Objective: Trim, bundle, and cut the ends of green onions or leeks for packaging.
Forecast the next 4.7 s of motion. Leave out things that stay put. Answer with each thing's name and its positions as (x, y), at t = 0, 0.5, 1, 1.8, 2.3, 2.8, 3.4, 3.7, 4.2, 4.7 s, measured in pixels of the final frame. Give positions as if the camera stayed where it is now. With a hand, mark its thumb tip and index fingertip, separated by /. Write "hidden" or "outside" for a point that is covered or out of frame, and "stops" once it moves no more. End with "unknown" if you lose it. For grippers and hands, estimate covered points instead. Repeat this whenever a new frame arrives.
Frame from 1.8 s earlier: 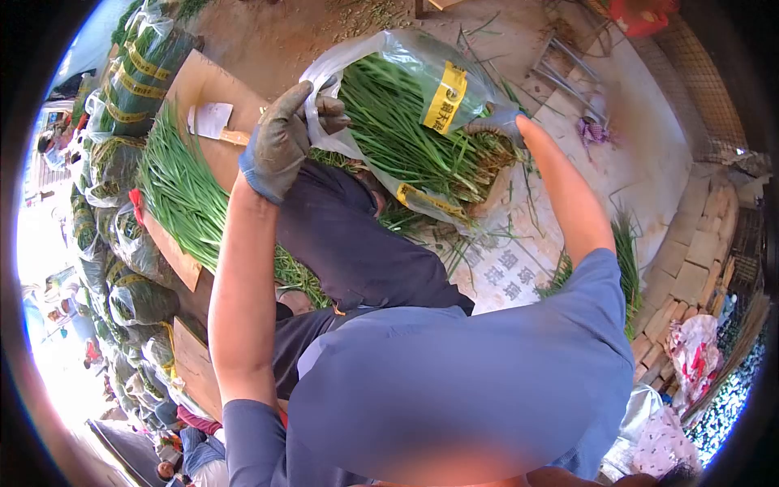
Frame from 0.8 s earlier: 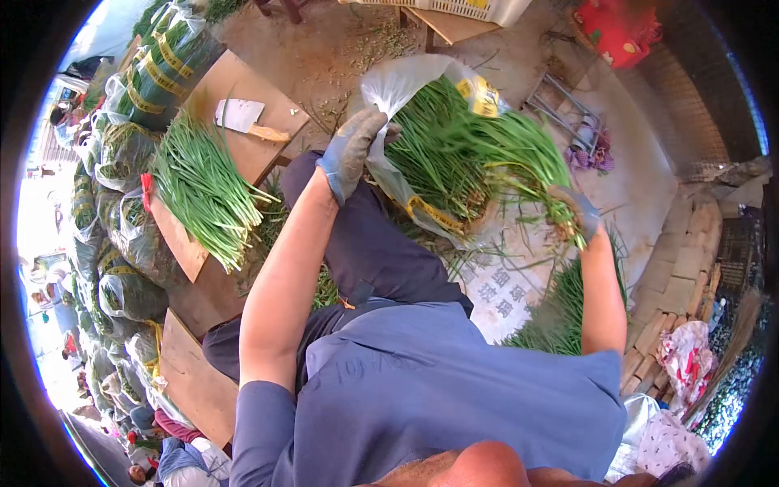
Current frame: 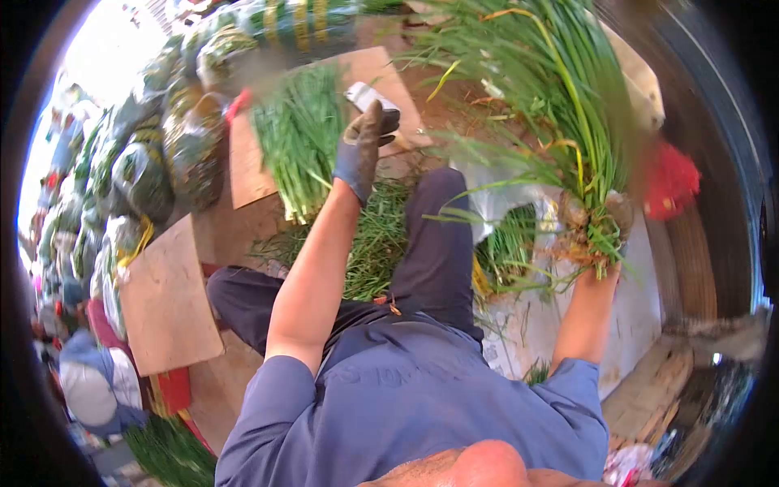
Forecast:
bunch of green onions: (566, 116) (309, 144) (230, 199) (203, 229) (227, 240) (275, 236) (166, 271) (159, 264) (137, 273) (148, 273)
left hand: (375, 105)/(398, 113) (268, 153)/(302, 130) (165, 216)/(189, 170) (140, 210)/(148, 178) (224, 221)/(228, 222) (274, 228)/(268, 227) (98, 226)/(112, 234) (65, 240)/(74, 244) (56, 239)/(68, 245) (53, 246)/(62, 248)
right hand: (614, 203)/(587, 181) (411, 218)/(381, 192) (346, 237)/(315, 247) (327, 245)/(312, 262) (342, 241)/(342, 228) (352, 240)/(355, 237) (264, 297)/(240, 251) (337, 269)/(335, 262) (203, 317)/(184, 285) (370, 291)/(371, 281)

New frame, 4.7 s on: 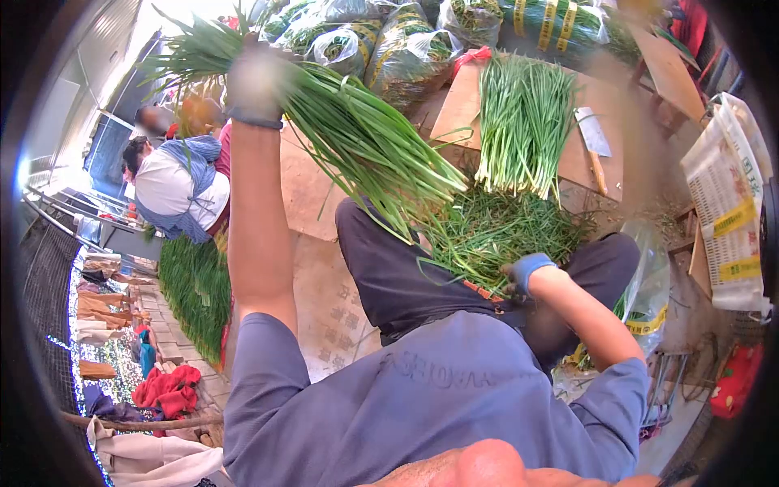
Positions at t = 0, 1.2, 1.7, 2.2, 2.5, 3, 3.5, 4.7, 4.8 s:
bunch of green onions: (341, 128) (354, 137) (352, 144) (353, 124) (358, 142) (359, 139) (330, 110) (305, 131) (303, 144)
left hand: (252, 41)/(262, 48) (274, 58)/(286, 66) (255, 49)/(263, 55) (248, 49)/(262, 49) (248, 59)/(266, 59) (232, 63)/(244, 71) (198, 59)/(221, 49) outside/(184, 13) (165, 8)/(168, 25)
right hand: (506, 285)/(511, 278) (468, 223)/(484, 165) (497, 254)/(498, 249) (414, 186)/(416, 178) (453, 201)/(448, 180) (439, 214)/(425, 199) (485, 218)/(477, 222) (397, 256)/(378, 214) (416, 253)/(405, 234)

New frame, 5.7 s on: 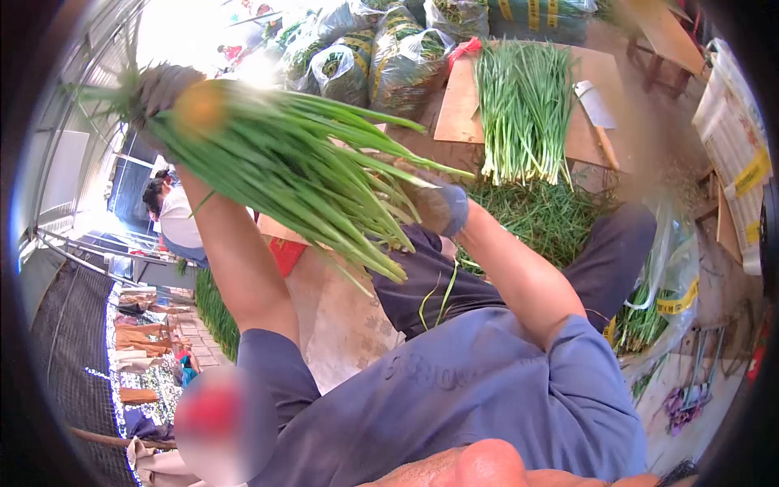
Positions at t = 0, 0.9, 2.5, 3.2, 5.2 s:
bunch of green onions: (280, 158) (325, 117) (357, 110) (342, 108) hidden
left hand: (128, 98)/(139, 101) (188, 38)/(201, 43) (229, 48)/(244, 38) (214, 69)/(226, 57) unknown
right hand: (394, 167)/(366, 164) (414, 185)/(405, 163) (452, 169)/(450, 159) (508, 192)/(498, 214) unknown

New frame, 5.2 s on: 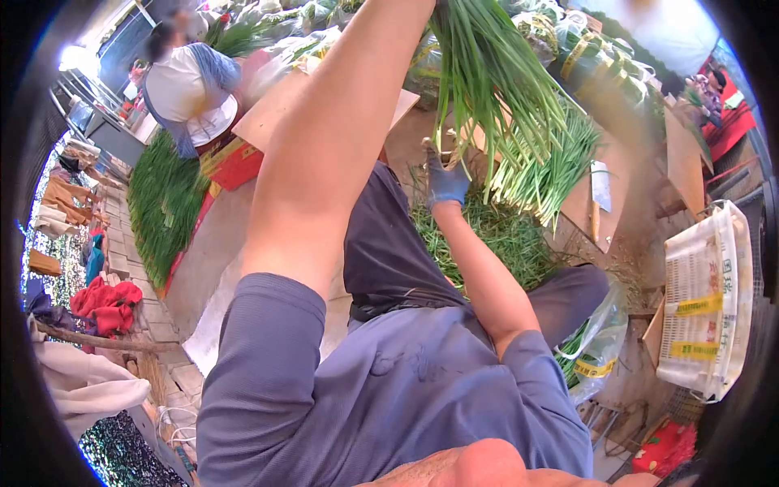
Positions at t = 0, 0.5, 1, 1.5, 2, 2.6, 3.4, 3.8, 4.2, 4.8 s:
bunch of green onions: hidden (481, 73) (465, 64) (447, 69) (444, 82) (403, 69) (421, 75) (459, 116) (452, 94) (476, 105)

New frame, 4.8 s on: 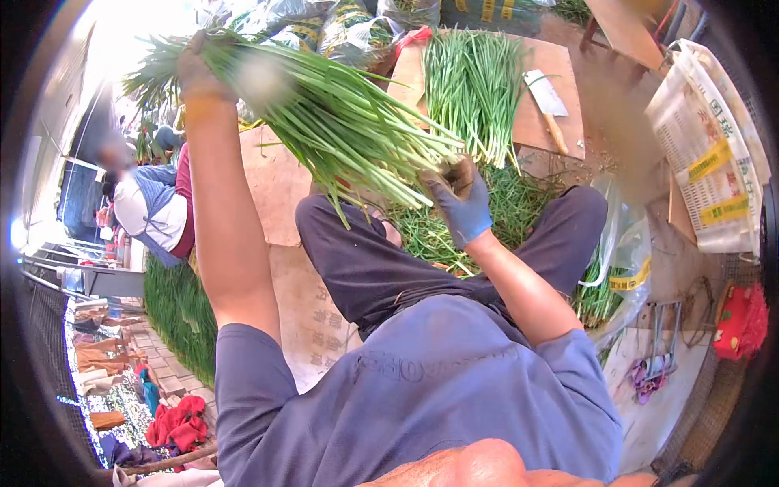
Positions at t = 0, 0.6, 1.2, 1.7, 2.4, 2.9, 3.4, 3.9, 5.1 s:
bunch of green onions: (329, 112) (317, 109) (310, 126) (336, 138) (328, 140) (329, 138) (329, 138) (332, 141) (335, 141)
left hand: (199, 35)/(218, 29) (192, 38)/(213, 31) (218, 79)/(238, 64) (221, 104)/(235, 89) (213, 104)/(227, 89) (210, 104)/(225, 88) (205, 102)/(220, 82) (207, 104)/(224, 82) (212, 110)/(228, 92)
right hand: (426, 175)/(431, 163) (411, 161)/(404, 151) (403, 134)/(394, 134) (475, 184)/(472, 186) (430, 158)/(422, 154) (478, 171)/(465, 152) (426, 189)/(425, 173) (431, 189)/(428, 184) (517, 181)/(513, 207)

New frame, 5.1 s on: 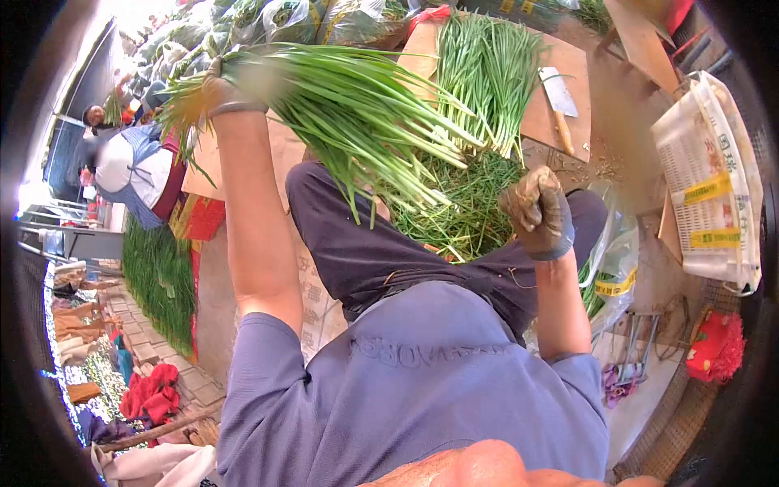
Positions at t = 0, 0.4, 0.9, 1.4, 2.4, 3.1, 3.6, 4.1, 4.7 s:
bunch of green onions: (341, 107) (341, 99) (349, 92) (321, 72) (290, 59) (549, 137) (576, 163) (563, 146) (550, 143)
left hand: (213, 61)/(233, 44) (208, 49)/(228, 33) (218, 33)/(245, 16) outside unknown
right hand: (540, 176)/(531, 201) (466, 227)/(463, 217) (443, 156)/(447, 138) (459, 223)/(471, 215) (479, 198)/(486, 183) (622, 99)/(611, 75) (659, 135)/(653, 114) (639, 119)/(630, 98) (618, 109)/(614, 93)

